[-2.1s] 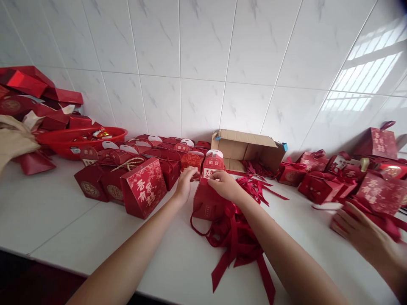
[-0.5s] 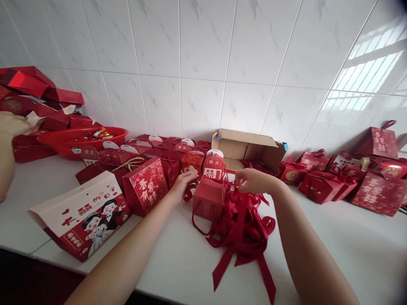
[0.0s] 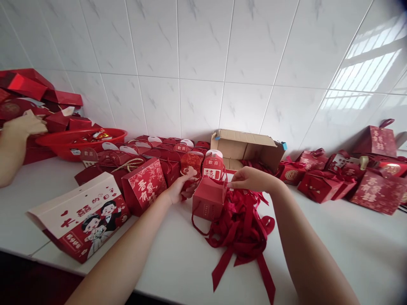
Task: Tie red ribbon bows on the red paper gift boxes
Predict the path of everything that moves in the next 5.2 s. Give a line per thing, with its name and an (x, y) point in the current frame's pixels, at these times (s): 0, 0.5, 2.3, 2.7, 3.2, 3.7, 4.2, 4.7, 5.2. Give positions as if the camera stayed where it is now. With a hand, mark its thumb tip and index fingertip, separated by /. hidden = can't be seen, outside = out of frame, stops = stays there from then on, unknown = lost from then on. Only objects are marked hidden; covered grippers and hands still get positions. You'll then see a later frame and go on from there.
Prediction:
red satin ribbon: (226, 182) (214, 178) (218, 167) (210, 168) (212, 163) (212, 170) (216, 161) (215, 157) (203, 146)
left hand: (197, 173)/(195, 183) (187, 171)/(178, 179) (212, 145)/(208, 154) (208, 148)/(207, 157) (208, 170)/(206, 170) (208, 167)/(202, 170) (214, 157)/(217, 159) (209, 142)/(210, 140) (200, 133)/(199, 127)
right hand: (230, 185)/(236, 194) (241, 184)/(239, 188) (227, 166)/(239, 182) (222, 170)/(226, 188) (225, 170)/(227, 175) unknown

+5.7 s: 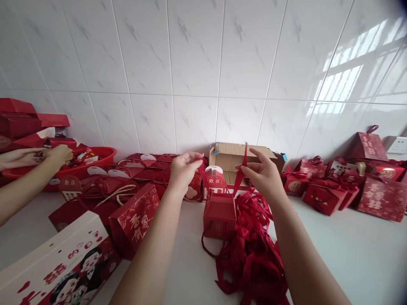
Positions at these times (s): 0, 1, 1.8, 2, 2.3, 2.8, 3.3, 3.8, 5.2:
left hand: (204, 161)/(202, 156) (201, 156)/(194, 143) (207, 154)/(204, 151) (204, 151)/(202, 143) (204, 150)/(196, 138) (203, 148)/(199, 143) (204, 147)/(200, 145) stops
right hand: (242, 167)/(248, 150) (251, 156)/(249, 155) (253, 155)/(249, 156) (253, 155)/(250, 157) (255, 154)/(251, 155) (258, 153)/(254, 152) (253, 154)/(249, 155) stops

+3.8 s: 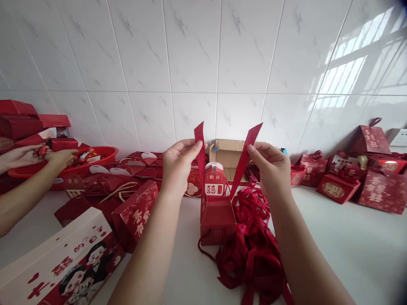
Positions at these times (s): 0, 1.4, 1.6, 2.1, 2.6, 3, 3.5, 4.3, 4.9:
red satin ribbon: (239, 174) (240, 172) (240, 172) (224, 160) (216, 167) (214, 165) (219, 180) (218, 202) (217, 206)
left hand: (204, 142)/(201, 142) (202, 141)/(199, 143) (202, 141)/(200, 143) (226, 162)/(216, 155) (214, 160)/(212, 155) (216, 155)/(216, 154) (190, 172)/(192, 167) (204, 206)/(202, 202) (210, 210)/(203, 215)
right hand: (251, 148)/(251, 149) (251, 146)/(251, 149) (252, 146)/(252, 149) (228, 163)/(223, 165) (227, 166)/(219, 167) (228, 165)/(216, 164) (252, 174)/(253, 181) (231, 195)/(233, 203) (225, 208)/(243, 212)

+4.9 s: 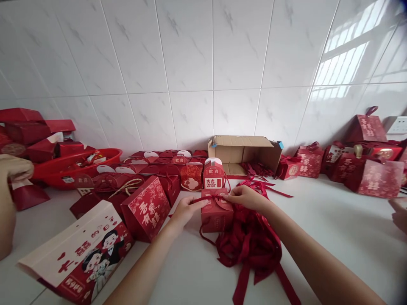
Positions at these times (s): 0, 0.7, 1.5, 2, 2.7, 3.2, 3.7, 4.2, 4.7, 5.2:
small red gift box with cord loop: (216, 212) (220, 214) (218, 213) (218, 218) (217, 213) (216, 214) (216, 216) (215, 217) (212, 220) (211, 223)
red satin ribbon: (215, 197) (218, 195) (211, 191) (213, 193) (214, 188) (214, 188) (215, 192) (213, 195) stops
left hand: (208, 201)/(203, 205) (215, 198)/(206, 188) (205, 186)/(204, 185) unknown
right hand: (223, 198)/(239, 202) (236, 180)/(236, 188) (214, 194)/(215, 198) (214, 194)/(215, 199) (216, 194)/(219, 198) (216, 189)/(219, 198) (218, 190)/(217, 190) (215, 195)/(214, 201) (212, 193)/(214, 202) (217, 203)/(210, 204)

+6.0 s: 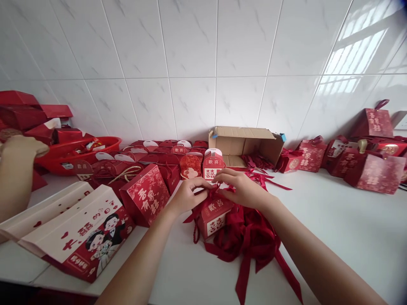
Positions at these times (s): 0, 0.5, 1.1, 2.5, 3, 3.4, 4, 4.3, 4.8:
small red gift box with cord loop: (213, 215) (213, 215) (204, 220) (206, 219) (205, 220) (205, 219) (208, 220) (208, 219) (209, 222)
red satin ribbon: (212, 191) (207, 192) (199, 194) (204, 195) (204, 196) (206, 194) (211, 196) stops
left hand: (206, 192)/(213, 189) (201, 190)/(209, 187) (200, 191)/(209, 184) (203, 187)/(211, 187) (210, 187)/(210, 193) (218, 190)/(213, 193) (218, 192)/(214, 193) (218, 196)/(214, 194) (222, 196)/(217, 195)
right hand: (222, 189)/(211, 184) (225, 188)/(207, 183) (223, 194)/(207, 188) (229, 202)/(209, 202) (226, 201)/(208, 202) (225, 198)/(211, 202) (230, 189)/(229, 193) (231, 188)/(233, 191) (234, 189)/(232, 188)

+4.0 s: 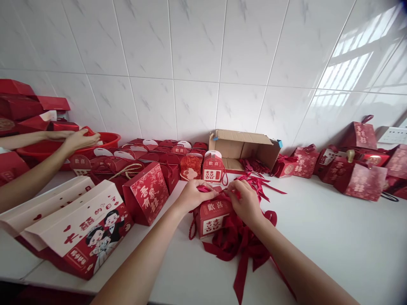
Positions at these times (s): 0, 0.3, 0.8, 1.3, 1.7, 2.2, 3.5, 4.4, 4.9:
small red gift box with cord loop: (213, 216) (213, 215) (215, 218) (216, 219) (216, 222) (221, 223) hidden (336, 194) (336, 194)
red satin ribbon: (218, 193) (218, 193) (221, 192) (223, 195) (226, 195) (228, 197) hidden (340, 181) (340, 181)
left hand: (220, 193)/(215, 194) (219, 196)/(214, 194) (223, 196)/(218, 195) (222, 192)/(217, 194) (224, 199)/(216, 201) (222, 191)/(216, 199) (199, 179)/(201, 188) (209, 181)/(204, 165) (218, 186)/(217, 170)
right hand: (231, 190)/(230, 194) (231, 189)/(233, 192) (234, 190)/(232, 189) (236, 190)/(235, 189) (238, 189)/(235, 189) (242, 192)/(242, 189) unknown

